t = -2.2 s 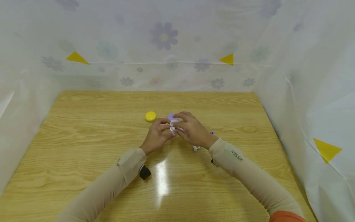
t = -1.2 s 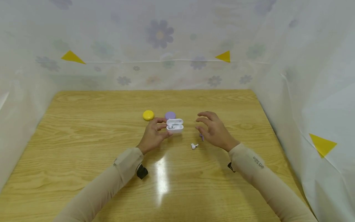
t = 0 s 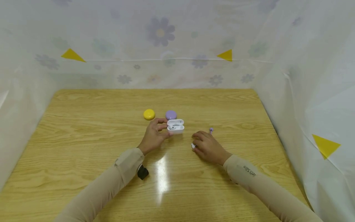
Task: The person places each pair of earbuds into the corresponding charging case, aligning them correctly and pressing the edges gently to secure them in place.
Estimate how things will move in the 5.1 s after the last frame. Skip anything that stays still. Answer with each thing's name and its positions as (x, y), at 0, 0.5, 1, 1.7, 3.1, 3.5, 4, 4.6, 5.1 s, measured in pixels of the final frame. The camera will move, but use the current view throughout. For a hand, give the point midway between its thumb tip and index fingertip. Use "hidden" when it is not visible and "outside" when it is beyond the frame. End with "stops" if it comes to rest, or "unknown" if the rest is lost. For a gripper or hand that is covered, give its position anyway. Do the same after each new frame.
white charging case: (176, 126) (176, 127) (177, 127) (176, 126) (180, 126) (181, 127) (178, 127) (153, 130) (140, 127)
white earbud: (193, 146) (193, 139) (189, 124) (182, 124) (185, 127) (185, 127) hidden hidden hidden
left hand: (174, 131) (174, 131) (175, 131) (176, 131) (178, 130) (179, 130) (178, 129) (151, 131) (137, 129)
right hand: (195, 147) (195, 140) (191, 125) (183, 124) (185, 126) (184, 127) (183, 129) (194, 127) (199, 129)

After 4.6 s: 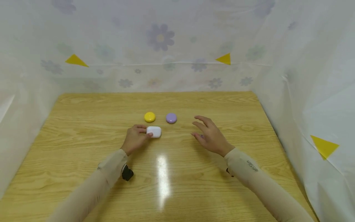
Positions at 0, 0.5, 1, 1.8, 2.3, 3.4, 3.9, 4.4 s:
white charging case: (154, 131) (141, 129) stops
round purple charging case: (171, 118) (171, 118) (171, 118) (173, 119) (172, 118) (174, 120) (175, 126) (175, 131)
left hand: (152, 134) (137, 131) (136, 128) (177, 118) (175, 117) (176, 121) (177, 127) (177, 132)
right hand: (194, 129) (198, 131) (199, 132) (200, 137) (200, 138) (201, 138) (199, 136) (192, 132)

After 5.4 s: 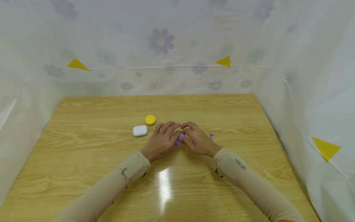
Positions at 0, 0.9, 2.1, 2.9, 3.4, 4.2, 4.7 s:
purple earbud: (203, 140) (203, 140) (203, 140) (203, 140) (203, 139) (203, 138) (201, 132)
right hand: (182, 138) (183, 136) (186, 134) (204, 130) (205, 140) (204, 138) (203, 133)

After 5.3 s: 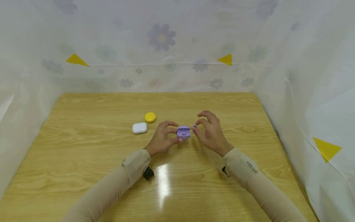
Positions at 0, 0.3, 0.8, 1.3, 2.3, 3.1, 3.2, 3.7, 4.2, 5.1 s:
purple earbud: (195, 127) (189, 128) (183, 130) (181, 132) stops
right hand: (196, 128) (190, 130) (184, 132) (183, 134) (183, 134) (210, 117) (212, 117) (215, 120) (215, 129) (213, 134)

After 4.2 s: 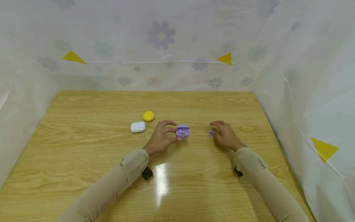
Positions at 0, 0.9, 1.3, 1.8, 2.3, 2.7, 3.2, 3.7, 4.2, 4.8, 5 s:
purple earbud: (211, 133) (210, 134) (210, 134) (208, 128) (201, 125) (194, 127) (191, 130) (189, 131) stops
right hand: (214, 128) (212, 133) (211, 134) (210, 129) (202, 126) (196, 127) (194, 130) (192, 132) stops

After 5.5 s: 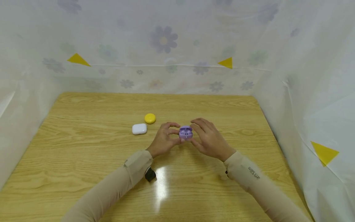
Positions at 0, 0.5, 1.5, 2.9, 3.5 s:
round purple charging case: (186, 133) (185, 131) (184, 133) (184, 127) (181, 123)
left hand: (185, 139) (184, 137) (184, 137) (180, 133) (178, 140)
right hand: (191, 134) (191, 132) (190, 134) (186, 128) (184, 122)

